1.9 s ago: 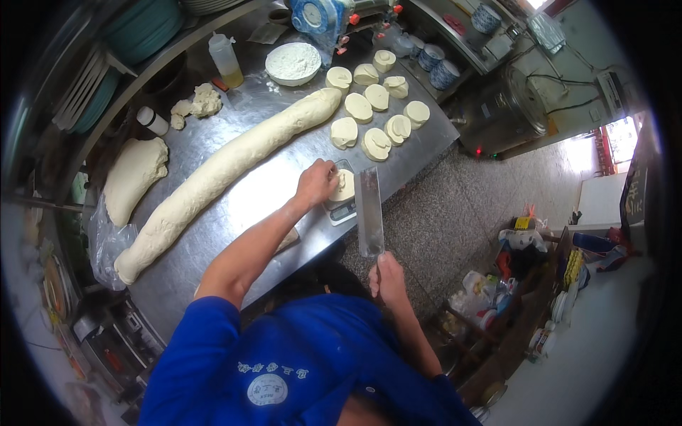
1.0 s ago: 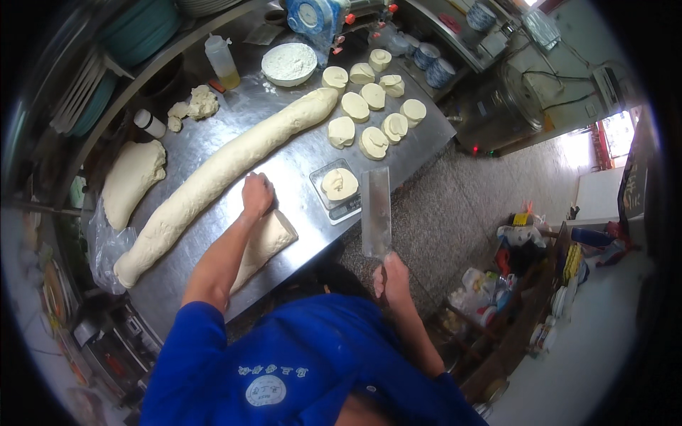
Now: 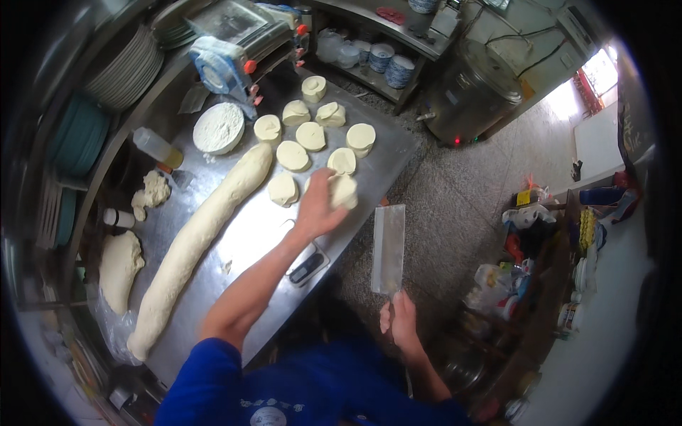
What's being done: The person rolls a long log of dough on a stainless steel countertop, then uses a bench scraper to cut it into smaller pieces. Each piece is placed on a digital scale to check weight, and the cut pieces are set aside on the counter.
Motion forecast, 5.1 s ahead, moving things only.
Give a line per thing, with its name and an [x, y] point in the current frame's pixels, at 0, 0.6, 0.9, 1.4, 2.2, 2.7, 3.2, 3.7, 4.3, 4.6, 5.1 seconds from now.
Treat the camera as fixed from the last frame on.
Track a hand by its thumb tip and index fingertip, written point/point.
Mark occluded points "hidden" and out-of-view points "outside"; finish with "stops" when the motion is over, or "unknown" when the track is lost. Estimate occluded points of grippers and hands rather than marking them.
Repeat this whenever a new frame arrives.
steel cleaver: [388, 250] [378, 262] [271, 308] [251, 326] [242, 301] [289, 289] [339, 265] [325, 264] [321, 271] [302, 278] [291, 287]
round dough piece: [341, 192] [376, 166] stops
round dough piece: hidden hidden hidden [244, 303] [244, 303] [253, 293] [272, 263] [266, 274] [221, 319] stops
left hand: [342, 206]/[333, 175] [344, 203]/[337, 180] [241, 303]/[232, 292] [244, 323]/[241, 319] [242, 320]/[240, 315] [265, 298]/[268, 277] [294, 263]/[278, 235] [292, 270]/[281, 237] [237, 268]/[234, 264] [249, 263]/[256, 258] [282, 261]/[281, 266]
right hand: [398, 293]/[387, 299] [388, 308]/[382, 318] [309, 346]/[307, 335] [278, 358]/[281, 350] [261, 326]/[269, 321] [313, 333]/[311, 331] [357, 305]/[358, 306] [346, 298]/[349, 300] [341, 311]/[337, 313] [328, 317]/[327, 322] [321, 316]/[326, 325]

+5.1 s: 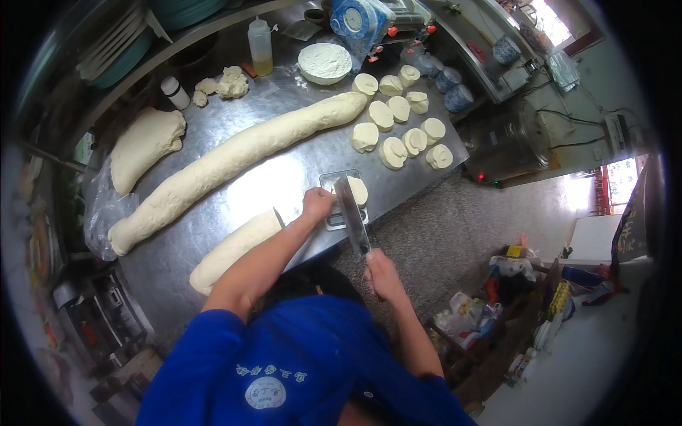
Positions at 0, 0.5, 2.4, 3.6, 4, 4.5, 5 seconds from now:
steel cleaver: [352, 217] [353, 194] [285, 237] [259, 213] [313, 208] [391, 223] [413, 211]
round dough piece: hidden hidden hidden [275, 223] [284, 226] [294, 223] [352, 187]
left hand: [334, 197]/[331, 202] [300, 193]/[296, 196] [253, 242]/[251, 225] [263, 250]/[266, 236] [280, 240]/[286, 212] [285, 232]/[304, 214] [350, 199]/[344, 177]
right hand: [370, 253]/[367, 265] [370, 233]/[363, 244] [310, 281]/[309, 275] [271, 248]/[278, 244] [321, 259]/[321, 257] [386, 265]/[378, 272] [409, 258]/[400, 265]

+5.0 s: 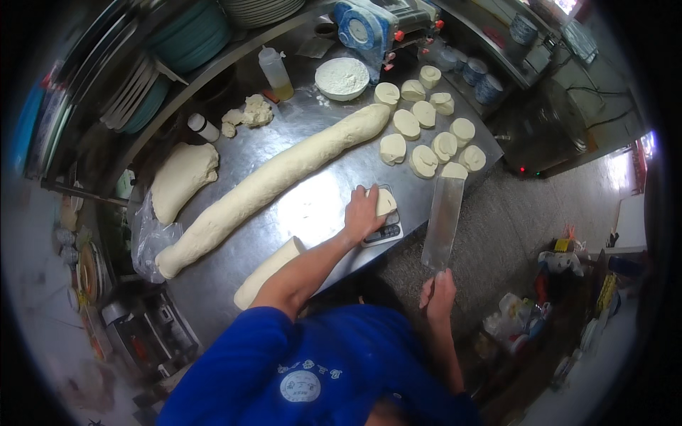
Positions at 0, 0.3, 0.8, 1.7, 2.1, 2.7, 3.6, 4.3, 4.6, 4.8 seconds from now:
steel cleaver: [443, 223] [447, 226] [448, 225] [455, 227] [472, 226] [488, 231] [427, 217] [297, 279] [296, 268] [294, 261]
round dough piece: [383, 202] [378, 204] [378, 204] [378, 204] [383, 204] [418, 188] stops
left hand: [382, 214]/[374, 192] [315, 206]/[314, 195] [353, 194]/[352, 191] [342, 210]/[342, 189] [375, 221]/[384, 191] [390, 178]/[389, 168] [316, 212]/[318, 208] [289, 280]/[290, 271] stops
right hand: [441, 272]/[433, 279] [444, 272]/[434, 279] [444, 274]/[434, 281] [449, 274]/[438, 282] [463, 273]/[453, 277] [478, 273]/[467, 277] [432, 265]/[424, 274] [313, 315]/[321, 309] [308, 294]/[315, 289] [309, 292]/[317, 287]

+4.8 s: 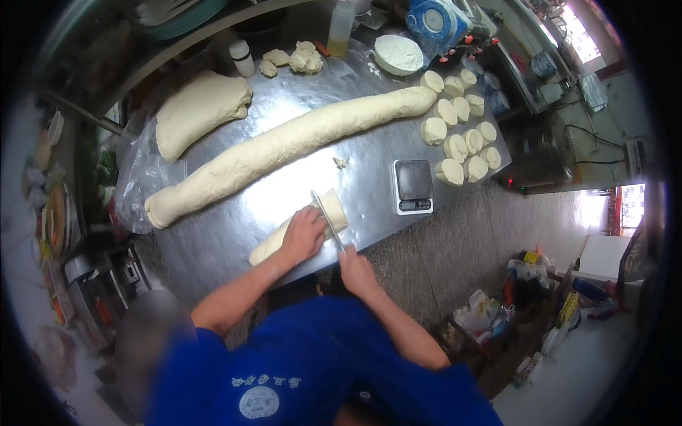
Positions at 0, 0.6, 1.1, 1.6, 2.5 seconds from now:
steel cleaver: [327, 219] [419, 201] [447, 206] [432, 205] [434, 218]
round dough piece: [335, 210] [357, 208] [403, 179] [388, 185] [388, 185]
left hand: [322, 235]/[325, 225] [348, 221]/[372, 202] [411, 190]/[413, 159] [334, 174]/[337, 165] [392, 185]/[389, 180]
right hand: [341, 254]/[346, 250] [419, 246]/[409, 250] [449, 245]/[443, 249] [442, 241]/[439, 240] [430, 262]/[423, 264]

